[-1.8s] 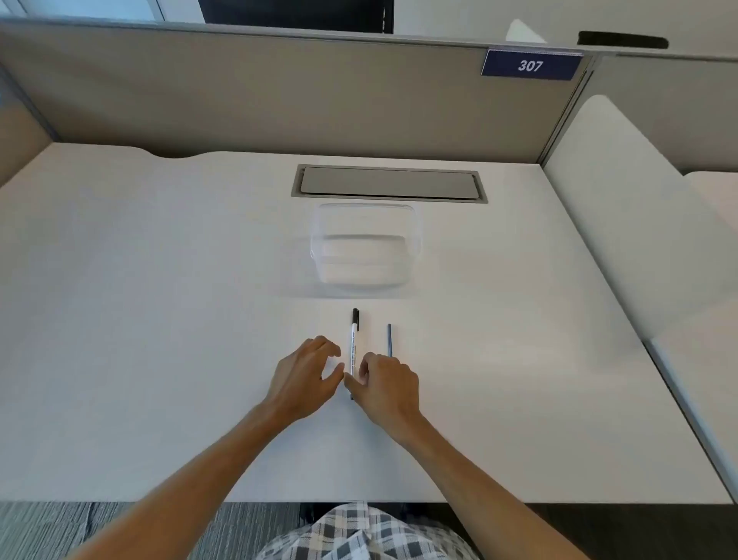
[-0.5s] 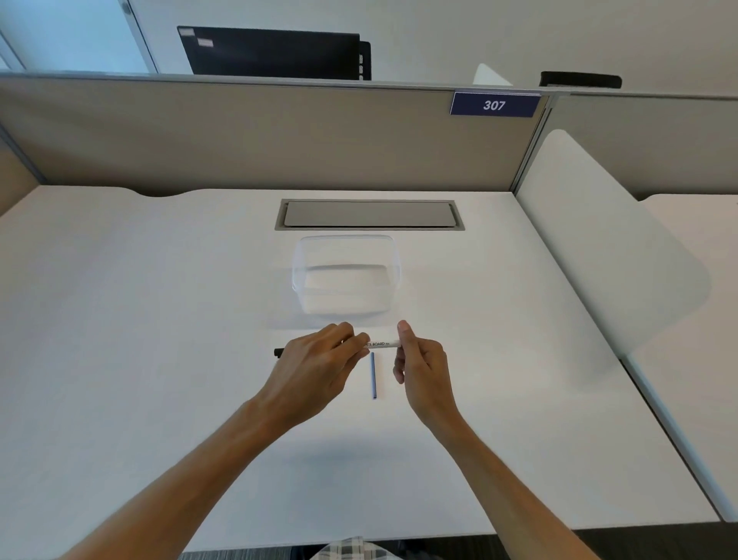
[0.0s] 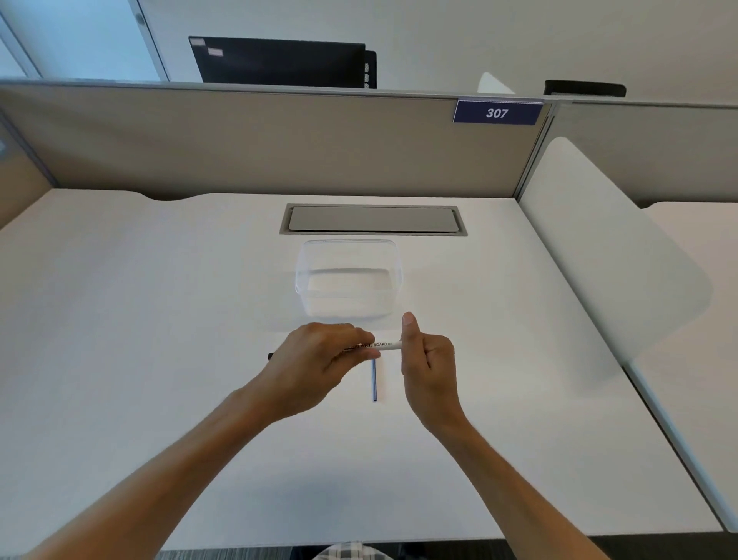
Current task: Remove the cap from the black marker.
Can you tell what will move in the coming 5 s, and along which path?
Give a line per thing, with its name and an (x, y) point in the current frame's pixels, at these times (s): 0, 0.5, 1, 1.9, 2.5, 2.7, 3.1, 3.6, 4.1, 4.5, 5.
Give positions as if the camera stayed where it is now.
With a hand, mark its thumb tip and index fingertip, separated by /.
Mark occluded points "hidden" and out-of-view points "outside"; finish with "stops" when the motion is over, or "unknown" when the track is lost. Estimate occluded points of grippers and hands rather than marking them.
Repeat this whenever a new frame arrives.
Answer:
white marker with black cap: (346, 350) (340, 372) (341, 328) (341, 312) (336, 301) (336, 297) (341, 311) (329, 292) (328, 286) (326, 281) (323, 275)
left hand: (374, 347)/(370, 354) (364, 355)/(348, 388) (375, 336)/(362, 329) (372, 321)/(354, 316) (370, 309)/(354, 312) (356, 310)/(345, 301) (368, 307)/(356, 331) (359, 301)/(349, 296) (357, 289)/(347, 298) (356, 285)/(348, 284) (349, 279)/(348, 278)
right hand: (406, 315)/(420, 369) (406, 307)/(414, 352) (413, 291)/(417, 349) (410, 280)/(411, 339) (405, 272)/(416, 328) (401, 280)/(399, 330) (417, 268)/(425, 317) (398, 282)/(392, 325) (397, 280)/(391, 289) (398, 273)/(390, 302) (390, 279)/(389, 270)

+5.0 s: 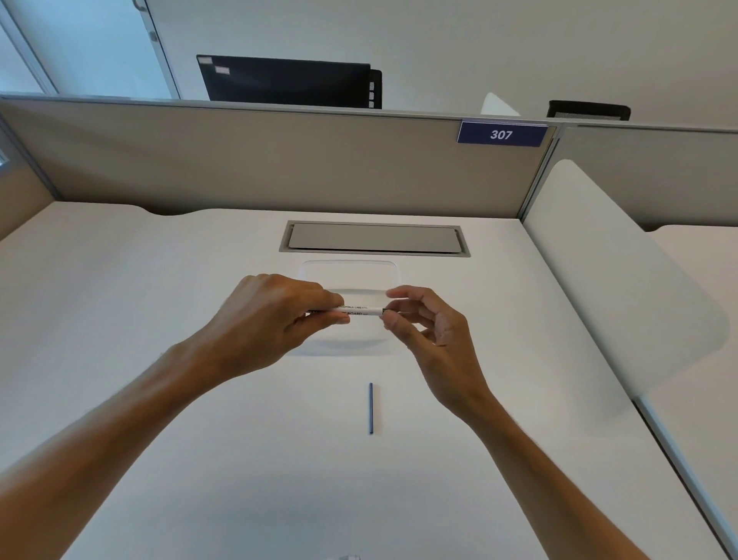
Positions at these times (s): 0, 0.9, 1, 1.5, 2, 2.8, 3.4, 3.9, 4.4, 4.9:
right hand: (387, 314)/(386, 303) (397, 300)/(389, 304) (396, 296)/(387, 315) (390, 313)/(386, 311) (393, 298)/(383, 321) (397, 287)/(387, 317) (386, 308)/(386, 302) (388, 306)/(383, 315) (390, 309)/(389, 306) (387, 312)/(384, 314)

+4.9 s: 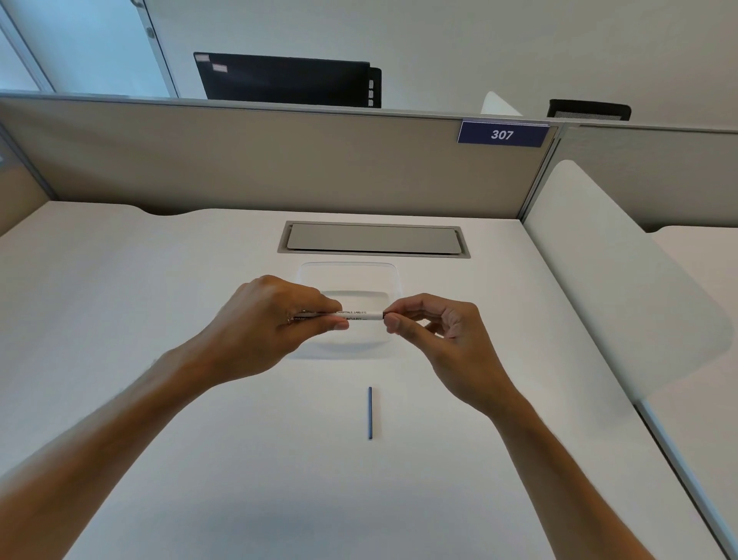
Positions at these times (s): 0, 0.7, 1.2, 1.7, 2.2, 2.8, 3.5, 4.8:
white marker with black cap: (311, 314) (308, 322) (305, 323) (287, 314) (283, 314) (283, 312) (281, 308) (286, 307)
left hand: (343, 318)/(342, 317) (381, 331)/(393, 304) (368, 326)/(396, 319) (363, 320)/(366, 318) (357, 319)/(361, 317) (357, 317)/(361, 315) (356, 313)/(362, 306) (359, 315)/(365, 306)
right hand: (386, 319)/(384, 321) (390, 287)/(397, 341) (391, 295)/(392, 339) (391, 296)/(385, 340) (380, 316)/(379, 312) (384, 306)/(376, 320) (384, 303)/(377, 323) (393, 301)/(384, 324)

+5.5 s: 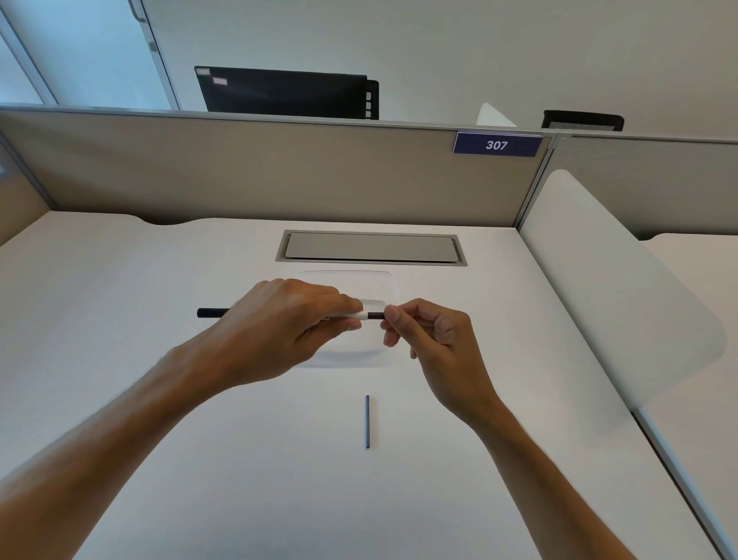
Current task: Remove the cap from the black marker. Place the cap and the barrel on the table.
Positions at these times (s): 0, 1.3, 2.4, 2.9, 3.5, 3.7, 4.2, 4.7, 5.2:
white marker with black cap: (284, 314) (280, 317) (246, 354) (233, 357) (234, 361) (238, 365) (275, 362) (301, 366) (325, 360)
short black marker end cap: (382, 315) (380, 320) (348, 398) (337, 412) stops
left hand: (353, 322)/(360, 313) (349, 325)/(358, 315) (307, 359)/(316, 354) (292, 364)/(304, 358) (297, 368)/(305, 365) (296, 370)/(286, 381) (294, 364)/(287, 377) (310, 367)/(312, 368) (301, 348)/(302, 322)
right hand: (390, 309)/(382, 329) (391, 324)/(389, 318) (348, 409)/(349, 410) (336, 414)/(337, 416) (334, 409)/(342, 411) (330, 376)/(334, 370) (340, 363)/(338, 362) (346, 372)/(345, 361) (340, 377)/(340, 370)

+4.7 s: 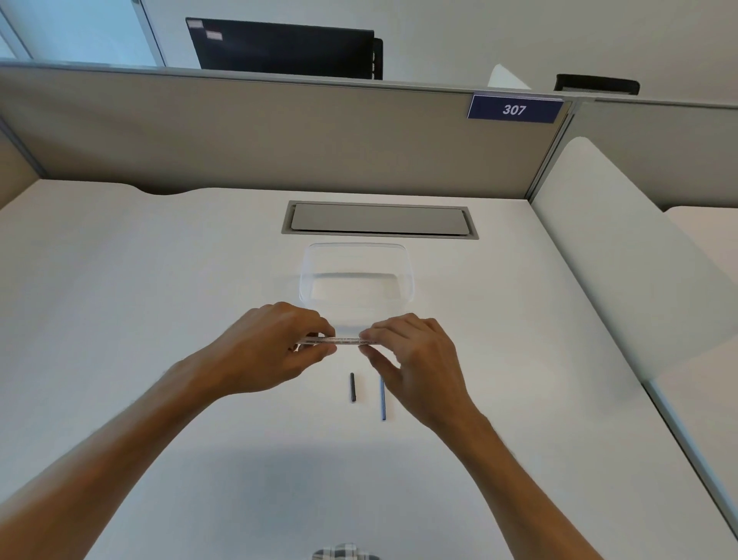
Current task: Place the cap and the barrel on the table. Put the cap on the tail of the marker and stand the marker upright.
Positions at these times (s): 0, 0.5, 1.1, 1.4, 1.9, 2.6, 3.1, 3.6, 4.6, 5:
white marker with black cap: (323, 341) (345, 335) (352, 356) (331, 363) (330, 365) (323, 379) (315, 389) (324, 370) (320, 373) (318, 394)
left hand: (333, 341)/(334, 342) (325, 323)/(322, 296) (271, 394)/(256, 369) (263, 407)/(252, 369) stops
right hand: (369, 347)/(367, 336) (361, 351)/(361, 344) (342, 368)/(343, 371) (323, 376)/(324, 380) (325, 377)/(326, 378) (322, 388)/(323, 386) (315, 397)/(316, 396) (321, 378)/(322, 378) (318, 380)/(320, 380) (314, 402)/(316, 403)

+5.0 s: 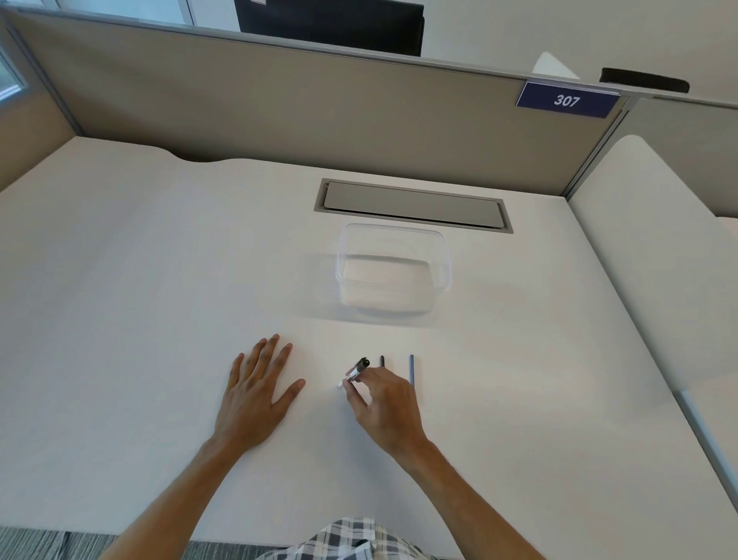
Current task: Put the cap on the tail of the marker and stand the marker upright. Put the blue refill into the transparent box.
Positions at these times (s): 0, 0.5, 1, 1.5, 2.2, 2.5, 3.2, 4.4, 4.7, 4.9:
white marker with black cap: (353, 373) (361, 345) (359, 329) (369, 303) (365, 313) (359, 345) (314, 344) (290, 336) stops
thin blue refill: hidden (341, 379) (344, 372) (342, 377) (342, 377) (342, 377) (342, 377) (381, 280) (385, 272) (385, 272)
left hand: (297, 380)/(286, 343) (297, 380)/(286, 342) (297, 380)/(286, 343) (296, 381)/(285, 343) (308, 358)/(298, 331) (342, 358)/(336, 328) (301, 348)/(300, 347) (280, 340)/(283, 339) stops
right hand: (349, 380)/(350, 382) (355, 358)/(359, 362) (353, 343)/(357, 346) (360, 317)/(362, 326) (370, 336)/(374, 339) (364, 350)/(367, 348) (363, 368)/(355, 342) (388, 281)/(389, 281) (392, 245)/(396, 240) (398, 241)/(401, 239)

